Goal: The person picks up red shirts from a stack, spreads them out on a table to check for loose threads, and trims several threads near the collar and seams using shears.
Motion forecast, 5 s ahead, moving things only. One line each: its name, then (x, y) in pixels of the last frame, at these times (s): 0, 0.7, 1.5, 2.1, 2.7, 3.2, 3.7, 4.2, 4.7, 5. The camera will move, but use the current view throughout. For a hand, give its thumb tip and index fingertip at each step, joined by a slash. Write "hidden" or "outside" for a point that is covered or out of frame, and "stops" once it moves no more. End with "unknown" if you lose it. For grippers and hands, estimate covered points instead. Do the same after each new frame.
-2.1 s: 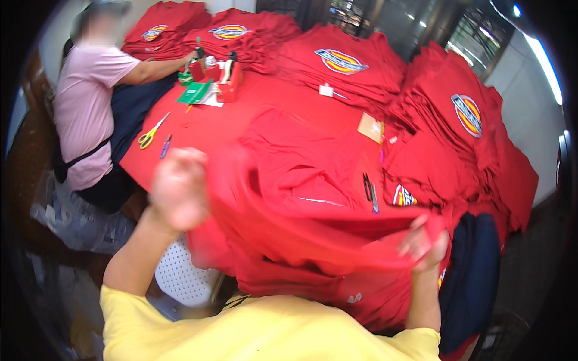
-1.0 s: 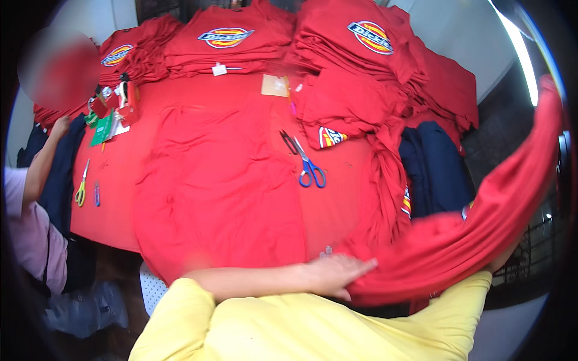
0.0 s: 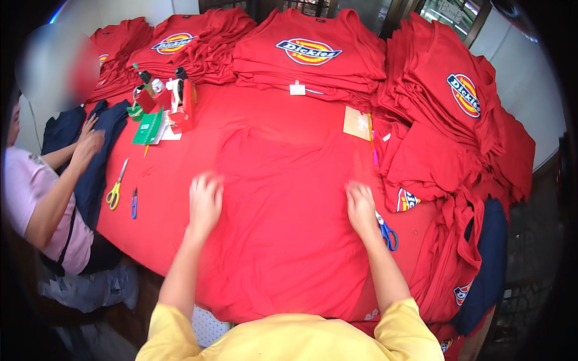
red Dickies shirt: (284, 221) (274, 230) (281, 233) (288, 248) (282, 240) (285, 239) (277, 240) (281, 239) (269, 245) (270, 252)
left hand: (219, 189)/(220, 179) (201, 177)/(203, 169) (236, 259)/(241, 247) (232, 242)/(229, 235) (212, 217)/(217, 215) (210, 219)/(205, 217) (159, 194)/(155, 202) (152, 200)/(148, 202) (248, 211)/(240, 197) (198, 241)/(187, 230)
right hand: (348, 195)/(349, 187) (345, 199)/(343, 196) (315, 134)/(311, 128) (384, 230)/(386, 222) (355, 221)/(356, 211) (364, 228)/(369, 221) (347, 229)/(350, 223) (360, 226)/(364, 218) (297, 273)/(287, 264) (342, 276)/(347, 273)

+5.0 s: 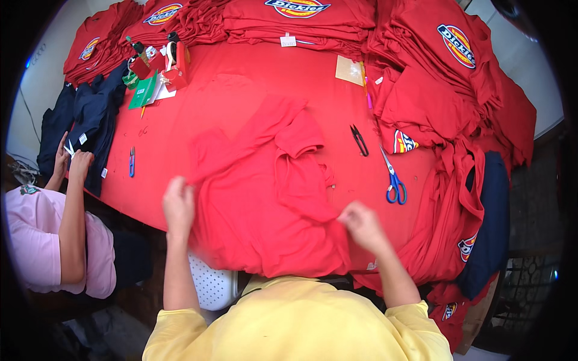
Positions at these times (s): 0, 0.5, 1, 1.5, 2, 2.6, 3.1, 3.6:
red Dickies shirt: (266, 194) (270, 168) (272, 168) (275, 180) (275, 173) (279, 169) (321, 192) (346, 298)
left hand: (194, 186)/(183, 178) (200, 153)/(193, 142) (201, 197)/(209, 187) (215, 192)/(212, 187) (263, 205)/(261, 204) (292, 148)/(283, 143) (260, 181)/(258, 175) (369, 324)/(373, 298)
right hand: (341, 217)/(346, 214) (359, 142)/(358, 137) (359, 184)/(357, 178) (344, 188)/(334, 179) (300, 206)/(305, 200) (340, 259)/(338, 252) (344, 168)/(345, 161) (366, 314)/(363, 297)

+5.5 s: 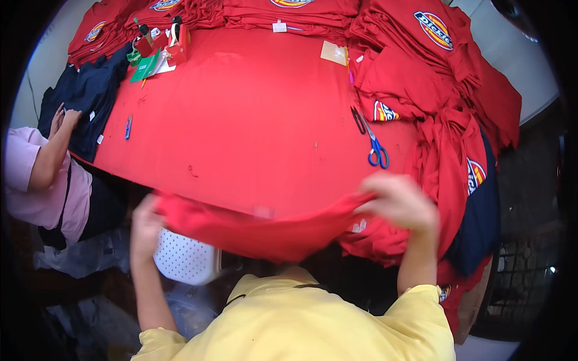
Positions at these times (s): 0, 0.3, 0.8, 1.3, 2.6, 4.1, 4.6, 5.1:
red Dickies shirt: (266, 230) (267, 218) (271, 145) (272, 168) (278, 154) (264, 118) (264, 128) (262, 128)
left hand: (180, 213)/(176, 198) (142, 214)/(134, 184) (207, 54)/(208, 52) (199, 116)/(204, 116) (273, 215)/(273, 200) (168, 200)/(151, 189) (165, 169)/(166, 160) (167, 179)/(167, 162)
right hand: (352, 206)/(352, 192) (412, 182)/(413, 169) (348, 69)/(348, 69) (345, 127)/(337, 127) (290, 190)/(293, 183) (358, 196)/(363, 193) (365, 179)/(363, 173) (369, 185)/(361, 173)

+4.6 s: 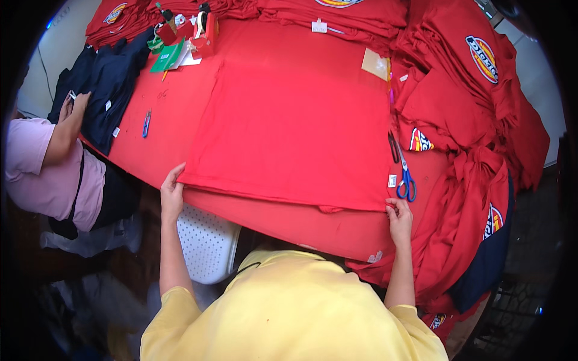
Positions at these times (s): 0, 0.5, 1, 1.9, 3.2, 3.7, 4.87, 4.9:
red Dickies shirt: (294, 140) (292, 140) (299, 136) (283, 145) (277, 146) (279, 135) (259, 135) (259, 135)
blue-handled scissors: (406, 176) (406, 176) (406, 176) (406, 176) (410, 194) (246, 172) (210, 175) (210, 175)
left hand: (185, 175)/(186, 164) (186, 184)/(186, 166) (180, 160)/(182, 170) (156, 148)/(153, 140) (252, 193)/(247, 195) (186, 155)/(181, 166) (192, 176)/(187, 164) (193, 176)/(188, 164)
right hand: (389, 208)/(388, 201) (391, 215)/(386, 201) (401, 187)/(396, 196) (383, 215)/(380, 214) (413, 195)/(410, 186) (273, 185)/(268, 166) (258, 191)/(242, 164) (257, 191)/(241, 164)

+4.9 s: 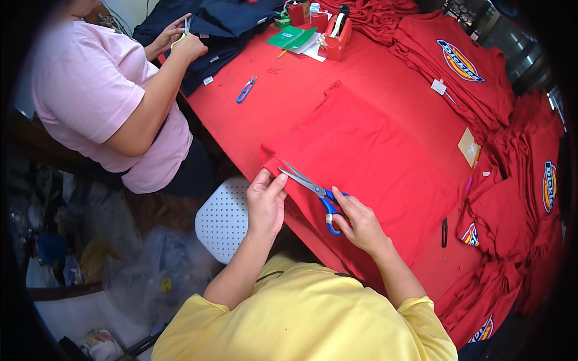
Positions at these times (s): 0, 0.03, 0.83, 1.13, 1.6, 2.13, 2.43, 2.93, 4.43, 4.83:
red Dickies shirt: (366, 171) (366, 171) (368, 174) (369, 178) (371, 183) (374, 183) (377, 184) (378, 185) (395, 203) (358, 263)
blue-handled scissors: (321, 194) (321, 194) (319, 207) (315, 202) (315, 206) (317, 207) (320, 207) (322, 210) (455, 272) (455, 272)
left hand: (283, 174)/(282, 159) (284, 174)/(283, 160) (284, 181)/(282, 167) (287, 183)/(284, 167) (292, 192)/(284, 167) (290, 190)/(287, 168) (296, 194)/(293, 170) (296, 195)/(294, 173) (388, 168)/(407, 171) (347, 269)/(369, 261)
right hand: (334, 217)/(335, 188) (334, 217)/(335, 187) (331, 226)/(328, 200) (327, 225)/(328, 195) (328, 226)/(327, 198) (329, 231)/(331, 201) (329, 232)/(333, 199) (333, 232)/(330, 207) (349, 248)/(343, 247) (398, 246)/(394, 237)

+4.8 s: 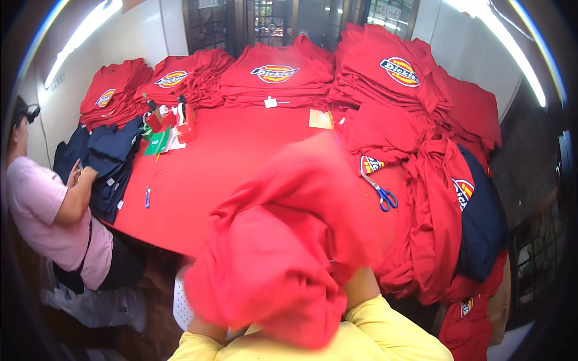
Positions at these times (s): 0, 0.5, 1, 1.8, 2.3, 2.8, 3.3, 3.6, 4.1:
red Dickies shirt: (280, 244) (280, 264) (276, 295) (290, 295) (291, 313) (304, 317) (303, 310) (267, 305) (273, 306)
left hand: (246, 235)/(260, 223) (253, 273)/(263, 260) (112, 254)/(114, 233) (236, 326)/(242, 302) (295, 286)/(293, 281) (285, 304)/(293, 308) (301, 322)/(306, 310) (207, 322)/(215, 309) (195, 300)/(196, 290)
right hand: (300, 213)/(294, 212) (310, 273)/(303, 270) (360, 251)/(356, 250) (348, 294)/(344, 284) (302, 308)/(294, 284) (327, 293)/(327, 286) (317, 307)/(310, 281) (327, 287)/(330, 277) (376, 278)/(339, 290)

